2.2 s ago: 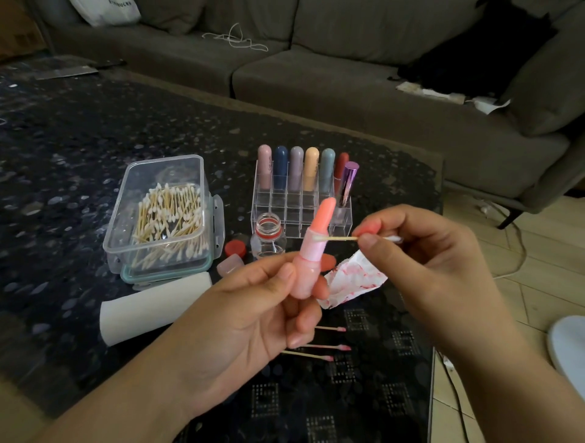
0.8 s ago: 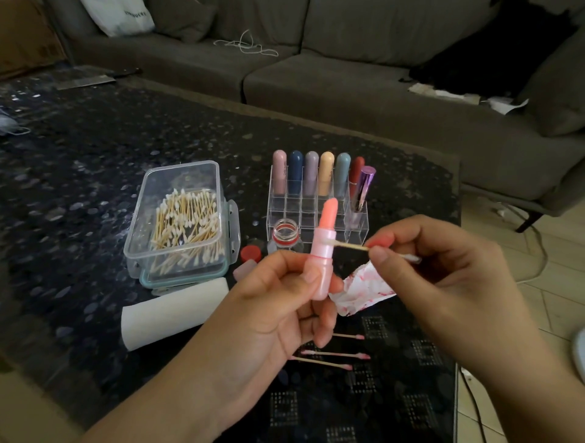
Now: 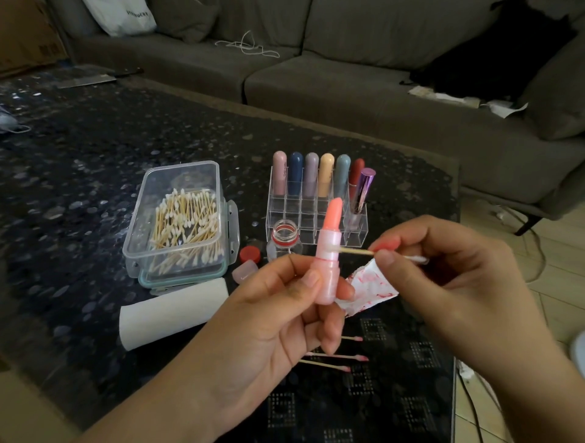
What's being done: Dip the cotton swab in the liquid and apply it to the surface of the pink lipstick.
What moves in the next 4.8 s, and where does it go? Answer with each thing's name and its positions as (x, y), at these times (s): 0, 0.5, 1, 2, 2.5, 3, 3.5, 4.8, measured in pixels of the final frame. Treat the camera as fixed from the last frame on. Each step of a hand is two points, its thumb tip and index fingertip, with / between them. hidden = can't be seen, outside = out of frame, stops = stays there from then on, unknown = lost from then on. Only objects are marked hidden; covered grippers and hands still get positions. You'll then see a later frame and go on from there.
pink lipstick: (329, 250) (328, 248) (326, 251) (317, 249) (321, 243) (333, 247) (328, 246) (329, 244)
wooden cotton swab: (377, 253) (382, 246) (379, 254) (370, 259) (373, 242) (381, 248) (385, 255) (385, 262)
left hand: (327, 284)/(346, 282) (336, 284)/(345, 273) (343, 295)/(342, 285) (338, 295)/(328, 280) (318, 279)/(330, 268) (330, 284)/(341, 270) (333, 287)/(338, 274) (339, 290)/(337, 269)
right hand: (377, 262)/(369, 262) (388, 254)/(379, 256) (381, 261)/(372, 263) (372, 263)/(364, 265) (380, 251)/(370, 249) (381, 254)/(371, 251) (391, 261)/(378, 256) (384, 272)/(376, 272)

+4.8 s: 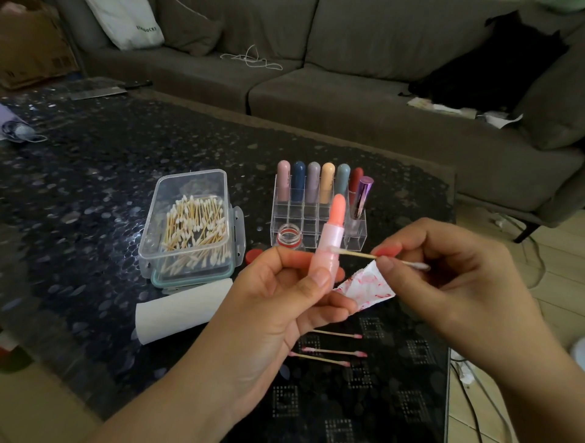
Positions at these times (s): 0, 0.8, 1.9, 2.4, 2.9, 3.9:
wooden cotton swab: (378, 258) (380, 245) (368, 255) (376, 245) (370, 259) (375, 247)
left hand: (338, 283)/(337, 266) (340, 281)/(321, 262) (323, 265)/(351, 261) (331, 276)/(347, 266) (335, 272)/(339, 258) (335, 270)/(336, 254)
right hand: (378, 268)/(371, 268) (382, 253)/(376, 254) (368, 261)/(363, 261) (377, 255)/(370, 255) (368, 265)/(364, 267) (377, 256)/(372, 258)

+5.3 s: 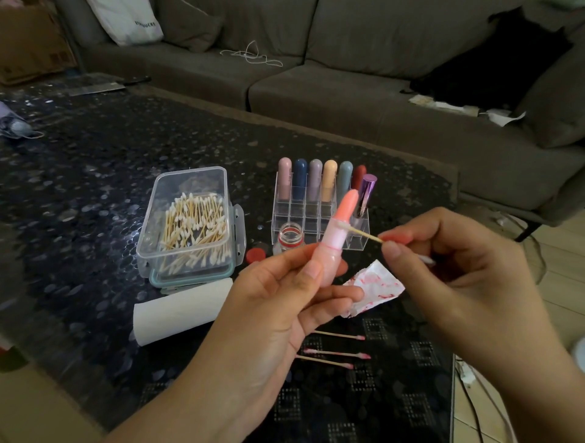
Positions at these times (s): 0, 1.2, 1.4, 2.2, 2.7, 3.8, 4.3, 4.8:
wooden cotton swab: (384, 242) (388, 241) (384, 252) (386, 241) (382, 254) (372, 256) (380, 254) (382, 254)
left hand: (327, 269)/(345, 251) (330, 272)/(354, 266) (331, 272)/(357, 268) (337, 275)/(354, 265) (337, 278)/(349, 262) (337, 272)/(356, 259) (339, 267)/(351, 256) (320, 267)/(364, 262)
right hand: (384, 252)/(378, 255) (391, 249)/(386, 253) (382, 258)/(379, 265) (388, 251)/(381, 255) (380, 259)/(377, 265) (376, 260)/(366, 269) (369, 253)/(366, 265) (383, 253)/(372, 270)

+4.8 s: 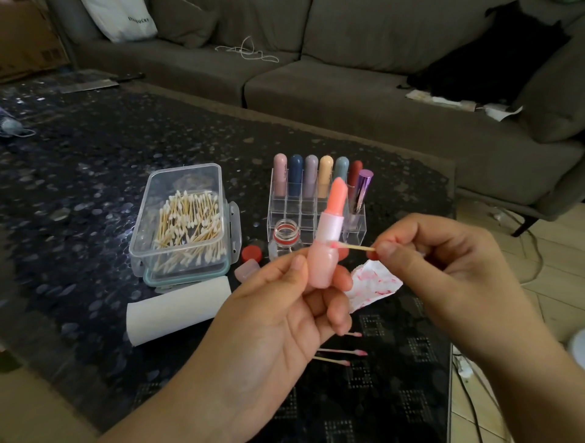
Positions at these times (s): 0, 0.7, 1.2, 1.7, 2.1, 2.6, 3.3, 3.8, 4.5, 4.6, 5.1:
wooden cotton swab: (377, 250) (368, 251) (378, 249) (370, 247) (374, 252) (375, 247) (375, 250) (362, 252) (381, 246) stops
left hand: (314, 263)/(359, 258) (326, 261)/(345, 257) (308, 250)/(352, 257) (313, 254)/(353, 257) (335, 250)/(349, 263) (311, 259)/(336, 259) (320, 256)/(358, 261) (331, 266)/(347, 273) (333, 241)/(372, 262) (333, 248)/(375, 272) (326, 250)/(366, 269)
right hand: (378, 249)/(367, 266) (366, 253)/(359, 255) (368, 248)/(367, 259) (360, 248)/(359, 258) (365, 253)/(366, 273) (365, 246)/(366, 258) (369, 251)/(367, 261) (353, 255)/(356, 268) (385, 247)/(373, 263) (382, 249)/(369, 265) (385, 247)/(374, 263)

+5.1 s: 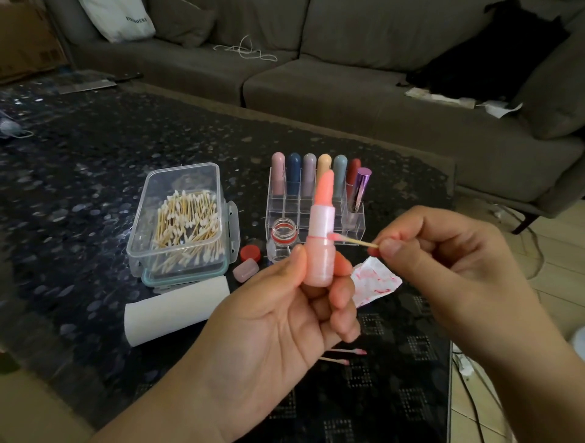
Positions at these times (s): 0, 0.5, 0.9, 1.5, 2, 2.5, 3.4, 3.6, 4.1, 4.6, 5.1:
pink lipstick: (321, 229) (327, 233) (322, 234) (327, 230) (324, 232) (315, 227) (327, 227) (337, 231) (330, 229) (317, 233) (314, 241)
wooden cotton swab: (378, 247) (379, 244) (377, 238) (371, 241) (367, 254) (360, 250) (381, 254) (373, 254) (386, 248) (379, 251) (364, 260)
left hand: (323, 248)/(364, 268) (321, 249)/(359, 273) (336, 277)/(340, 275) (317, 263)/(322, 254) (350, 272)/(323, 244) (331, 270)/(311, 250) (319, 262)/(346, 250) (316, 251)/(360, 262) (309, 251)/(362, 260) (344, 282)/(338, 255) (354, 292)/(322, 258)
right hand: (382, 245)/(371, 261) (381, 241)/(369, 252) (377, 243)/(371, 253) (371, 245)/(362, 257) (363, 255)/(360, 268) (359, 260)/(357, 270) (381, 256)/(373, 271) (376, 258)/(363, 271) (388, 249)/(374, 259) (383, 256)/(366, 258) (353, 269)/(355, 272)

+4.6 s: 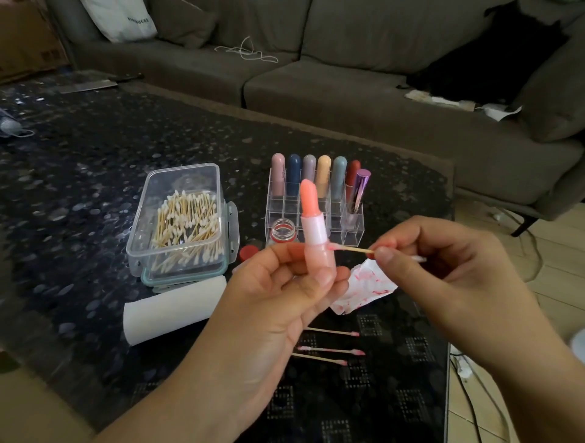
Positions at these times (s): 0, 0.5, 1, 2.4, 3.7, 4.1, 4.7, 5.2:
pink lipstick: (315, 234) (313, 242) (307, 272) (318, 295) stops
wooden cotton swab: (377, 252) (362, 261) (411, 251) (385, 283) (351, 272) (344, 280) (345, 302) (356, 279)
translucent pink lipstick cap: (244, 271) (244, 271) (244, 271) hidden (266, 275) (280, 290) (285, 285) (293, 289)
left hand: (342, 282)/(337, 256) (352, 292)/(320, 258) (322, 289)/(322, 280) (281, 306)/(270, 284) (270, 295)/(285, 259) (280, 296)/(309, 281) (286, 294)/(313, 268) (301, 291)/(323, 281)
right hand: (380, 257)/(365, 259) (351, 269)/(353, 273) (402, 249)/(401, 262) (376, 279)/(378, 296) (335, 281)/(343, 290) (338, 291)/(332, 291) (340, 309)/(332, 312) (352, 290)/(353, 296)

